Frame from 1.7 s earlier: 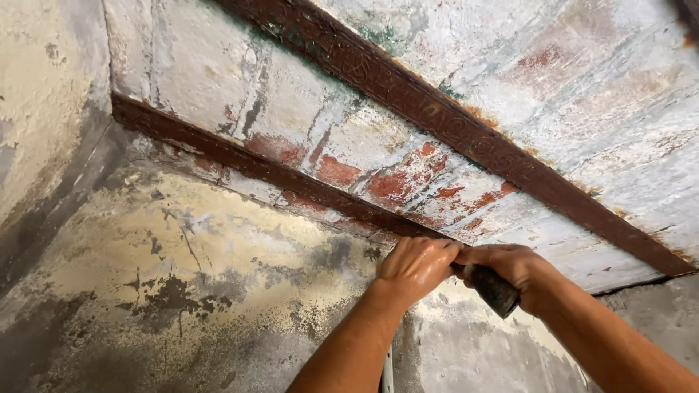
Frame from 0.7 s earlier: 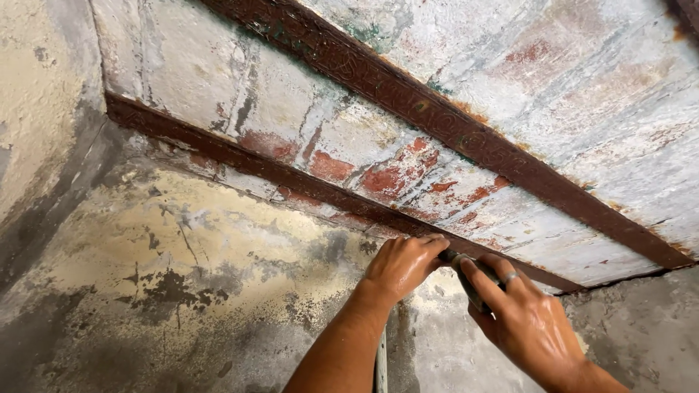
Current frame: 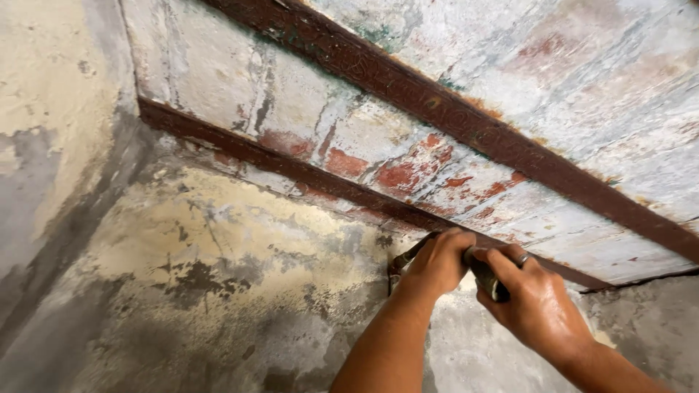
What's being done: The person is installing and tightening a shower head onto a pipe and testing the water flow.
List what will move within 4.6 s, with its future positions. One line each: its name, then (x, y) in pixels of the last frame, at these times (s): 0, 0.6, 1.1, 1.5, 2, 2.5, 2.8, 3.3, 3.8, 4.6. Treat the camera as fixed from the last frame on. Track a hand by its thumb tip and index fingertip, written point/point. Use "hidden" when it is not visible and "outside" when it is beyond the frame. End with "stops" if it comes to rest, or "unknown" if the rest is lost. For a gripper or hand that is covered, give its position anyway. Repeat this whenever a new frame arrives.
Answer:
dark metal shower head: (487, 276) (484, 280) (497, 271) (486, 273) (488, 266) (490, 261) (494, 281) (478, 265) (465, 251) (489, 289)
left hand: (463, 250)/(471, 243) (455, 247)/(479, 265) (468, 239)/(486, 251) (467, 242)/(492, 246) (458, 245)/(473, 251) (453, 251)/(468, 256) (459, 254)/(472, 262) (458, 258)/(473, 264) (456, 249)/(469, 256) (444, 245)/(464, 266)
right hand: (475, 288)/(473, 255) (477, 294)/(485, 263) (478, 276)/(507, 257) (486, 304)/(481, 251) (474, 276)/(490, 245) (470, 262)/(492, 261) (491, 260)/(493, 275) (464, 282)/(488, 270) (471, 273)/(482, 256) (454, 245)/(458, 262)

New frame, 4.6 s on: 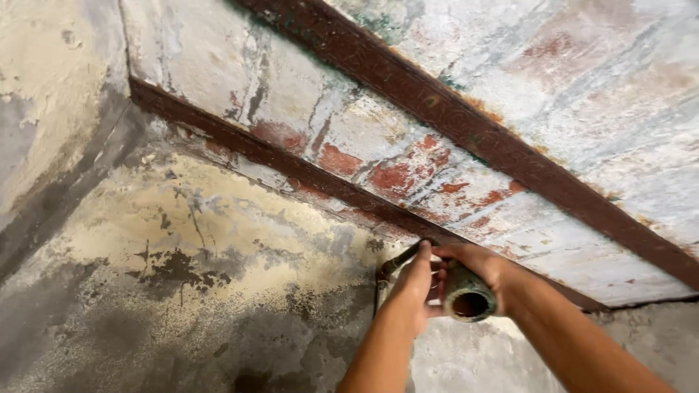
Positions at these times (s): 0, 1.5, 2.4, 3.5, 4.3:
dark metal shower head: (467, 295) (443, 254) (450, 258) (449, 258) (442, 253)
left hand: (426, 248)/(445, 271) (432, 235)/(437, 243) (439, 236)/(434, 245) (430, 253)/(444, 242) (432, 248)/(442, 241)
right hand: (435, 248)/(438, 266) (443, 266)/(441, 247) (442, 264)/(446, 256) (453, 272)/(463, 265) (435, 262)/(458, 261)

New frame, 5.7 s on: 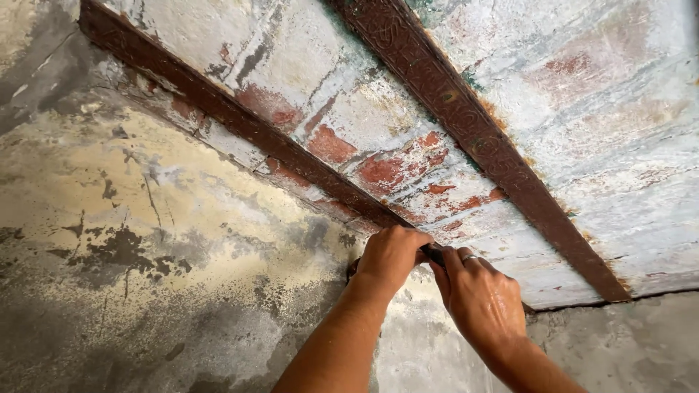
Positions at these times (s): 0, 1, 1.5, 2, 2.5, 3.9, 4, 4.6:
dark metal shower head: (438, 257) (446, 250) (457, 294) (456, 299) (451, 295) (444, 290) (444, 291) (446, 285)
left hand: (418, 248)/(430, 240) (424, 244)/(429, 241) (416, 247)/(429, 238) (417, 246)/(435, 237) (423, 255)/(445, 243) (410, 256)/(404, 252) (415, 250)/(404, 257) (405, 380)/(381, 369)
right hand: (433, 265)/(449, 263) (434, 248)/(455, 260) (427, 246)/(436, 264) (431, 257)/(437, 265) (442, 264)/(446, 257) (461, 276)/(458, 307) (470, 273)/(460, 298) (494, 340)/(470, 370)

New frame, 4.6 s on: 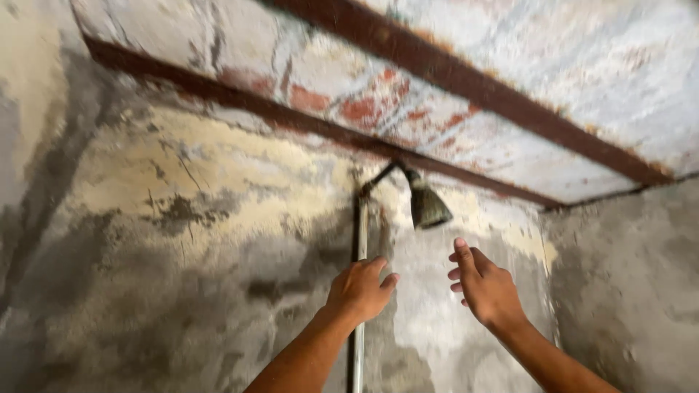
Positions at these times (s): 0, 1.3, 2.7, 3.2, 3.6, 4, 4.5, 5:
left hand: (395, 276)/(383, 271) outside outside outside outside outside outside unknown
right hand: (461, 243)/(453, 266) outside outside outside outside outside outside outside

